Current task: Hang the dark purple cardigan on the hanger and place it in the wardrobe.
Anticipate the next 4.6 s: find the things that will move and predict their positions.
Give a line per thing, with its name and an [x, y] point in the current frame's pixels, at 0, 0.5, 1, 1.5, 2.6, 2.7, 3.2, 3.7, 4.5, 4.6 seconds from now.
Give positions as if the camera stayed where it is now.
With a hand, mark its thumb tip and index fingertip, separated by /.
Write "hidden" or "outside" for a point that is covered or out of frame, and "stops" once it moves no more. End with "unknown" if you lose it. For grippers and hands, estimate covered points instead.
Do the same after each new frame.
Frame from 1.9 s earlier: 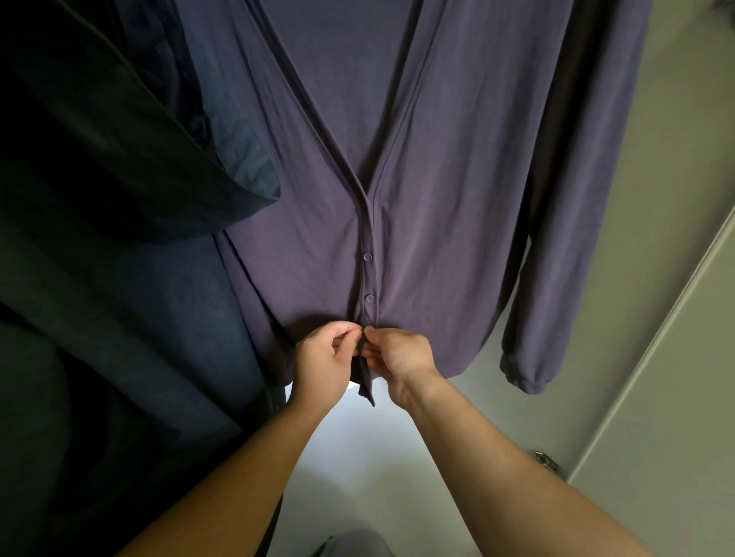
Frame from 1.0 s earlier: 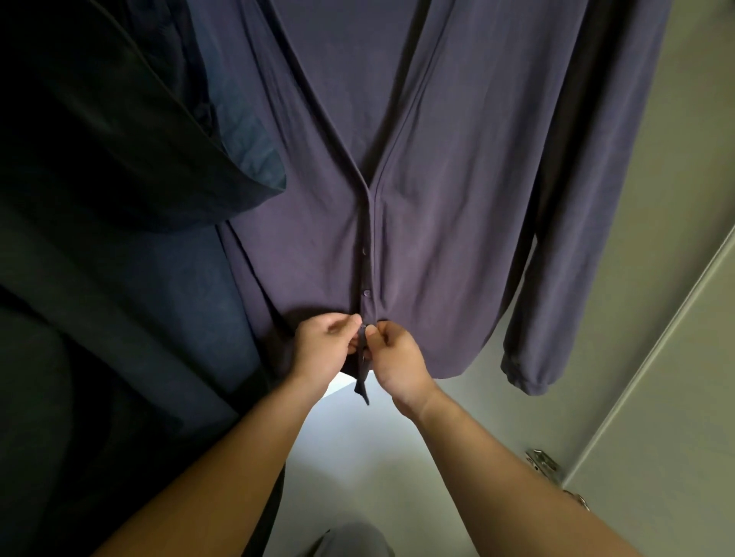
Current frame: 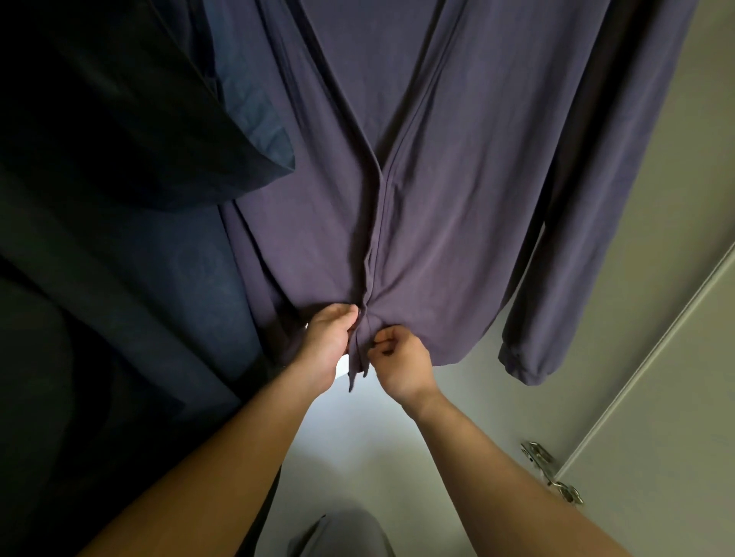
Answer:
left hand: [353, 307]/[363, 315] [354, 375]/[365, 337] [355, 365]/[360, 354] [354, 361]/[356, 353] [364, 364]/[370, 356] [363, 363]/[368, 355] [360, 360]/[369, 362] [378, 366]/[383, 360] [360, 369]/[375, 367] [365, 364]/[377, 366]
right hand: [375, 350]/[373, 343] [372, 357]/[376, 358] [375, 361]/[378, 364] [403, 361]/[393, 365] [388, 363]/[381, 363] [386, 362]/[380, 363] [383, 361]/[377, 360] [379, 356]/[384, 375] [371, 364]/[392, 374] [375, 369]/[392, 375]

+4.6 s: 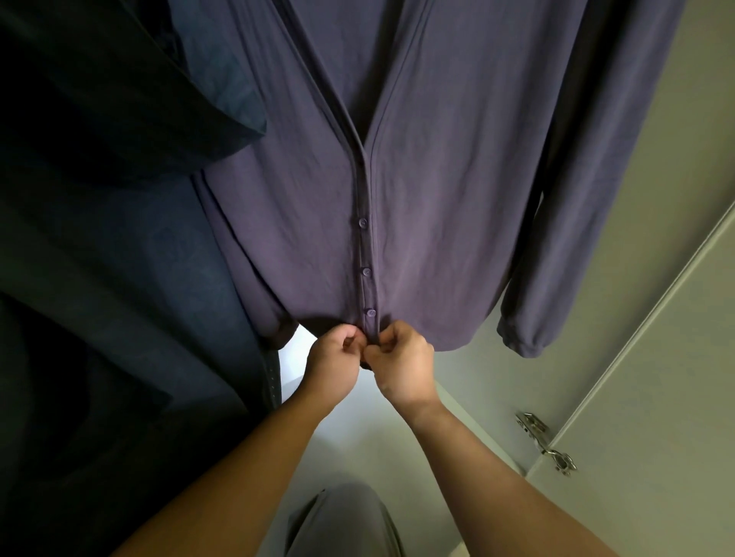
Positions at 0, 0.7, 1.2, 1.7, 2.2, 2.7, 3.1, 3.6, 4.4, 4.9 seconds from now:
dark purple cardigan: [394, 138] [398, 123] [396, 84] [413, 75] [406, 71] [406, 63] [394, 64] [412, 75] [477, 55] [419, 37]
left hand: [356, 343]/[368, 345] [359, 313]/[366, 314] outside outside outside outside outside outside outside outside
right hand: [366, 347]/[383, 352] [391, 317]/[385, 309] [447, 15]/outside outside outside outside outside outside outside outside

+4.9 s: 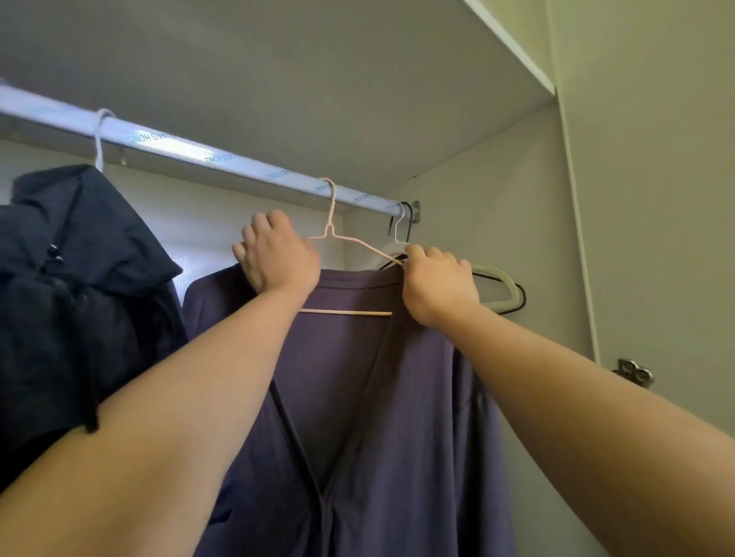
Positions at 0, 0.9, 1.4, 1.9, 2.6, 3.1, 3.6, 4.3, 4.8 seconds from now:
dark purple cardigan: [356, 442] [360, 434] [348, 435] [358, 434] [366, 416] [299, 430] [301, 366] [335, 361] [306, 361]
pale pink wire hanger: [331, 260] [333, 259] [332, 258] [335, 257] [332, 256] [250, 243] [268, 238] [270, 224] [262, 215]
left hand: [296, 237]/[285, 225] [223, 304]/[222, 290] [206, 272]/[212, 302] [221, 297]/[230, 305] [310, 206]/[311, 227] [208, 185]/[218, 212] [240, 207]/[248, 232] [260, 206]/[244, 216] [255, 175]/[255, 180]
right hand: [412, 268]/[412, 257] [419, 262]/[416, 262] [417, 260]/[415, 264] [420, 251]/[422, 264] [400, 263]/[410, 284] [298, 250]/[320, 281] [314, 253]/[334, 268] [308, 271]/[319, 285] [276, 261]/[293, 277]

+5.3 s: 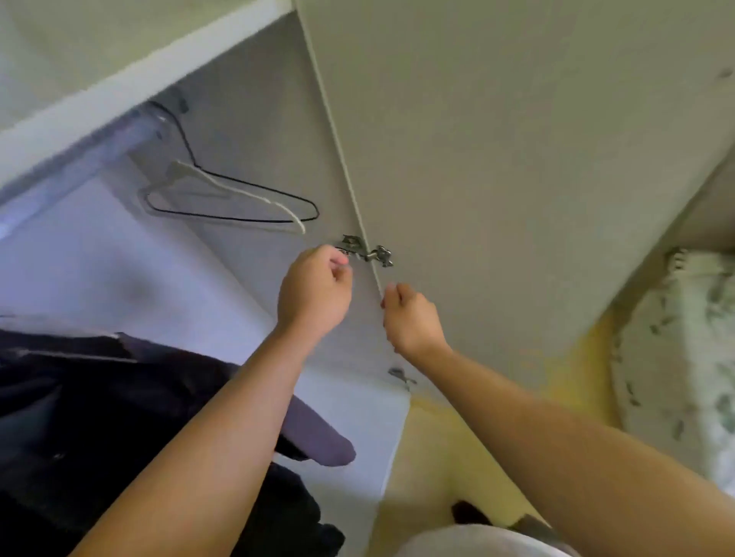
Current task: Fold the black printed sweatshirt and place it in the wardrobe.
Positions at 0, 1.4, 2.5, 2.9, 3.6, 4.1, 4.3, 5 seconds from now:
left hand: [341, 267]/[347, 265] outside unknown
right hand: [395, 292]/[388, 312] outside unknown

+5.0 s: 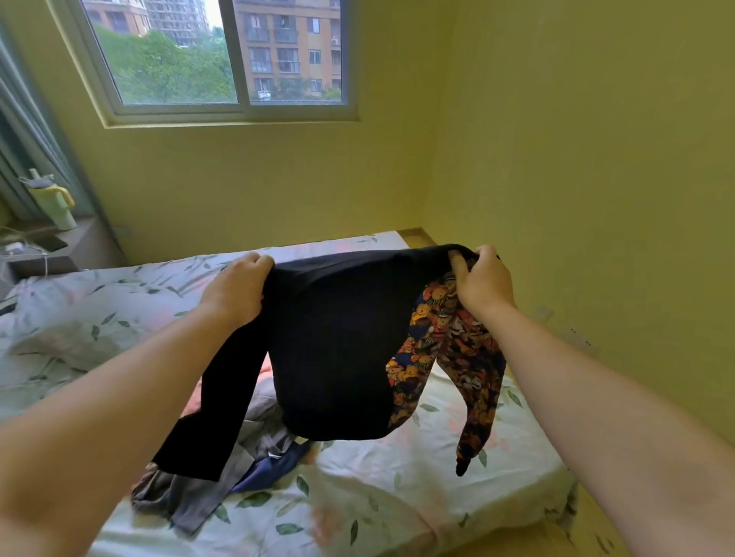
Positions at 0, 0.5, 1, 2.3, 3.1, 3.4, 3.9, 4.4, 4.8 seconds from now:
black sweatshirt with bear print: [350, 345] [339, 354] [326, 360] [303, 382] [308, 398] [308, 431] [312, 500] [345, 464] [356, 431]
left hand: [265, 294]/[267, 279] [256, 289]/[253, 298] [233, 288]/[238, 296] [235, 293]/[233, 310] [233, 360]/[196, 364] [229, 416]/[216, 410] [176, 476]/[200, 480] [298, 381]/[294, 368] [320, 342]/[319, 338]
right hand: [456, 249]/[471, 261] [429, 257]/[443, 276] [426, 249]/[438, 264] [415, 297]/[410, 304] [414, 303]/[420, 317] [406, 334]/[409, 351] unknown

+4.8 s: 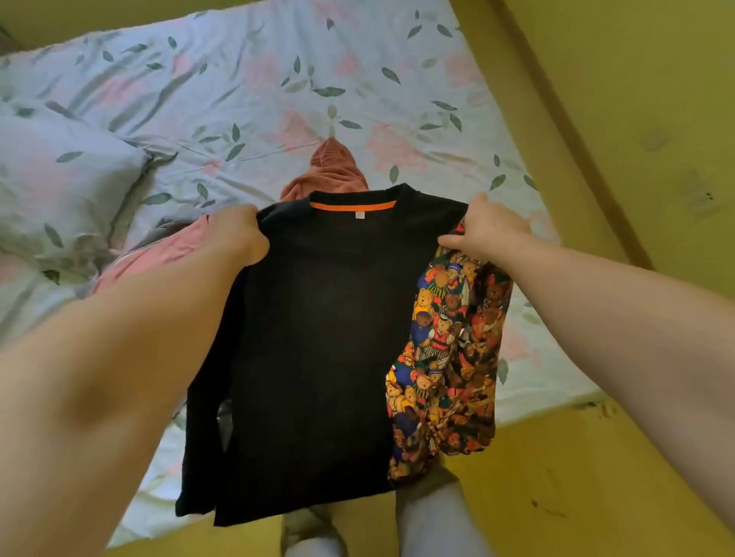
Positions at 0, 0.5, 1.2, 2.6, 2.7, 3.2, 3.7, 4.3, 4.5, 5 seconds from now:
black sweatshirt with bear print: [333, 350] [339, 330] [331, 312] [378, 307] [368, 306] [346, 326] [347, 338] [339, 338] stops
left hand: [256, 239]/[257, 230] [287, 267]/[296, 224] [416, 324]/[432, 296] [472, 275]/[468, 277] [435, 264]/[442, 275] [411, 278]/[403, 270] [401, 299]/[402, 280] [340, 234]/[358, 261] [346, 259]/[334, 265] [286, 268]/[288, 273]
right hand: [438, 235]/[479, 213] [410, 265]/[416, 224] [461, 331]/[469, 341] [485, 251]/[481, 253] [485, 247]/[483, 253] [460, 291]/[463, 296] [430, 308]/[464, 291] [361, 300]/[361, 291] [360, 323]/[348, 319] [386, 331]/[378, 313]

